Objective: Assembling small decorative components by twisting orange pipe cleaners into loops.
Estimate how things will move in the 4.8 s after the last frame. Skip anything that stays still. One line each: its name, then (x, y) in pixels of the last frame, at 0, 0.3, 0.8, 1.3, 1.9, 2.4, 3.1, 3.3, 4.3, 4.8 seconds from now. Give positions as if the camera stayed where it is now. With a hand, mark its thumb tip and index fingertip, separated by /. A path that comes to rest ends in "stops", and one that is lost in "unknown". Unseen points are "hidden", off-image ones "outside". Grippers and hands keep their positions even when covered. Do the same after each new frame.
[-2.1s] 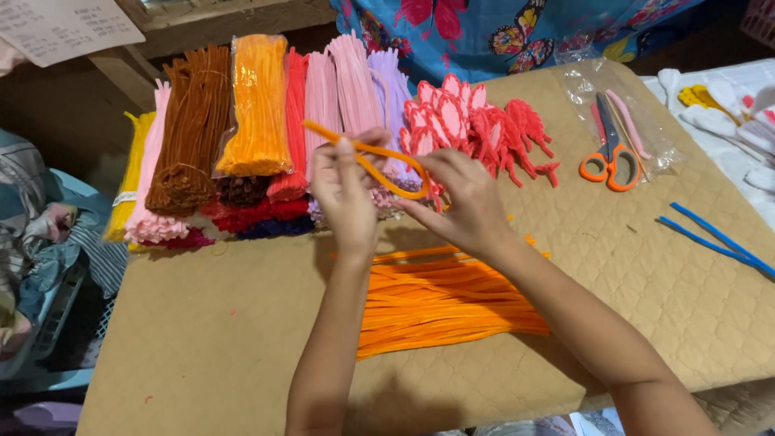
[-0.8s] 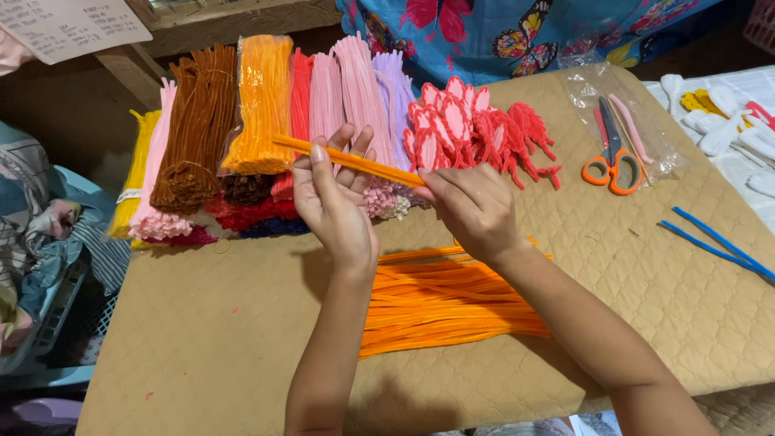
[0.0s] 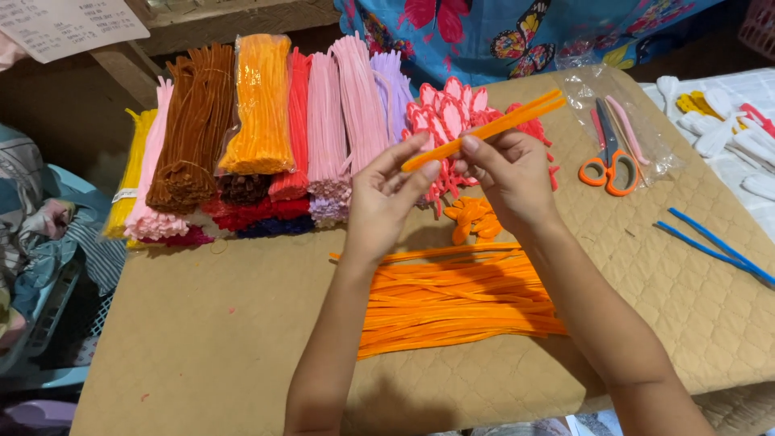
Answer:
orange pipe cleaner: (482, 132) (485, 134) (483, 138) (481, 141) (454, 150) (468, 181) (469, 149) (456, 151) (449, 170) (469, 176)
left hand: (442, 166)/(426, 129) (440, 158)/(432, 143) (437, 155)/(434, 143) (436, 155)/(436, 147) (418, 152)/(419, 148) (433, 167)/(435, 170) (429, 174)/(432, 170) (426, 178)/(431, 176) (440, 182)/(440, 180) (459, 187)/(459, 187)
right hand: (465, 140)/(463, 140) (464, 138)/(465, 134) (462, 142)/(461, 135) (461, 144)/(461, 137) (442, 161)/(448, 157) (438, 171)/(434, 167) (446, 169)/(445, 165) (462, 168)/(448, 177) (451, 175)/(446, 168) (462, 178)/(474, 188)

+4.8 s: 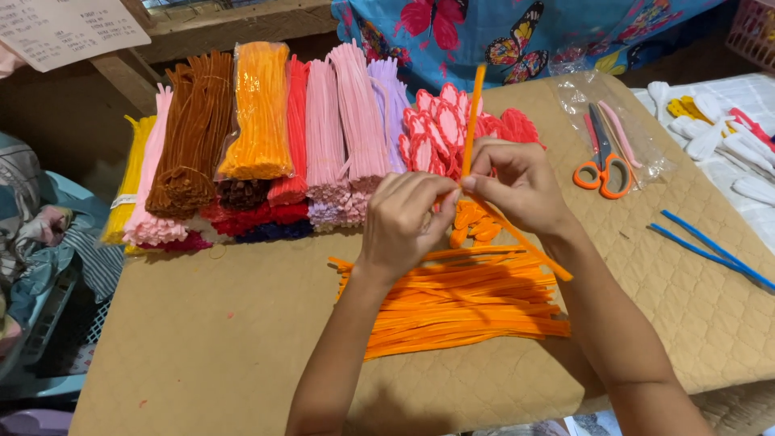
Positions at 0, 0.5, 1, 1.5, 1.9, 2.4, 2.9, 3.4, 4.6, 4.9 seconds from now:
orange pipe cleaner: (466, 182) (454, 172) (450, 158) (455, 155) (447, 183) (451, 182) (437, 171) (443, 168) (444, 229) (433, 186)
left hand: (457, 192)/(457, 192) (445, 180)/(447, 183) (440, 176)/(442, 177) (423, 160)/(416, 138) (439, 182)/(434, 179) (454, 195)/(452, 191) (436, 171)/(438, 187) (441, 172)/(445, 168) (437, 242)/(435, 243) (429, 191)/(430, 185)
right hand: (459, 184)/(471, 194) (451, 181)/(456, 180) (449, 167)/(450, 174) (462, 160)/(465, 162) (456, 181)/(461, 181) (460, 172)/(456, 174) (450, 179)/(448, 175) (452, 173)/(452, 175) (457, 230)/(462, 227) (459, 157)/(467, 136)

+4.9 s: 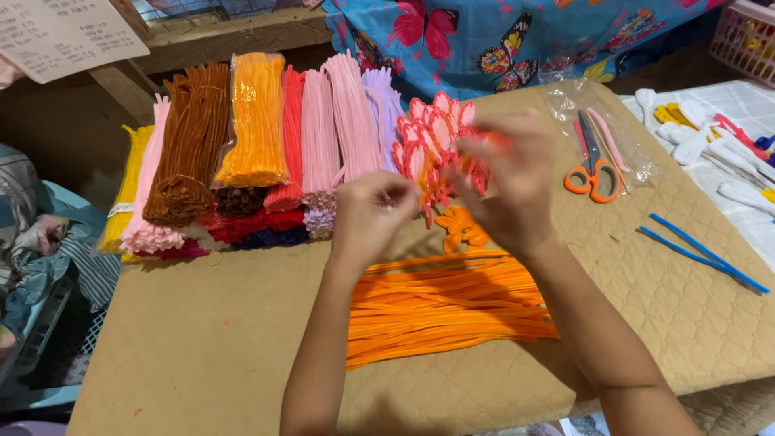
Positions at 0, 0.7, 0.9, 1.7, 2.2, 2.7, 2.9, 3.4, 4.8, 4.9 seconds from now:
orange pipe cleaner: (424, 191) (452, 179) (450, 177) (458, 180) (461, 183) (446, 178) (442, 180) (437, 185) (425, 182) (425, 182)
left hand: (421, 196)/(421, 190) (449, 193)/(448, 189) (447, 190)/(448, 189) (453, 200)/(450, 198) (458, 201)/(455, 200) (441, 194)/(438, 194) (440, 199)/(437, 195) (440, 201)/(437, 201) (444, 200)/(447, 195) (441, 200)/(445, 192)
right hand: (448, 163)/(455, 142) (485, 130)/(489, 115) (466, 162)/(461, 154) (468, 187)/(464, 187) (469, 194)/(465, 191) (453, 194)/(452, 190) (450, 190)/(446, 177) (445, 184)/(440, 181) (417, 216)/(423, 207) (418, 215)/(422, 207)

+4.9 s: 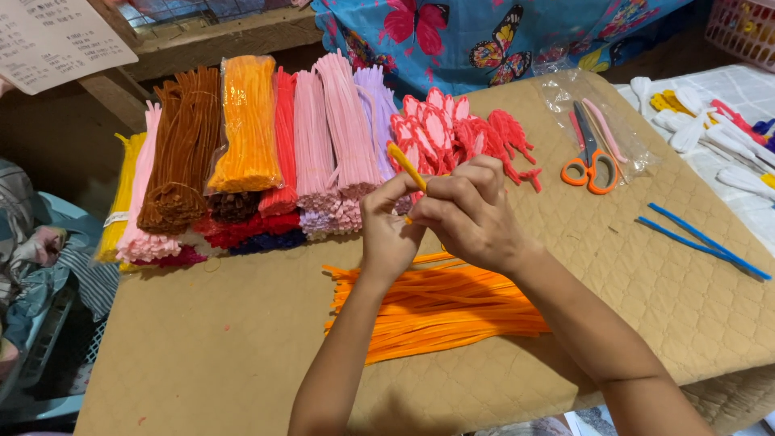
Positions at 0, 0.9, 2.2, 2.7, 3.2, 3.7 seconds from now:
orange pipe cleaner: (419, 182) (414, 183) (428, 172) (432, 177) (432, 175) (457, 187)
left hand: (436, 198)/(440, 190) (424, 197)/(427, 177) (436, 183)/(429, 190) (447, 185)/(442, 197) (449, 187)/(444, 198) (457, 219)/(445, 222)
right hand: (413, 215)/(417, 207) (422, 207)/(423, 218) (426, 173)/(431, 172) (438, 155)/(440, 174) (459, 153)/(451, 168) (503, 148)/(482, 124)

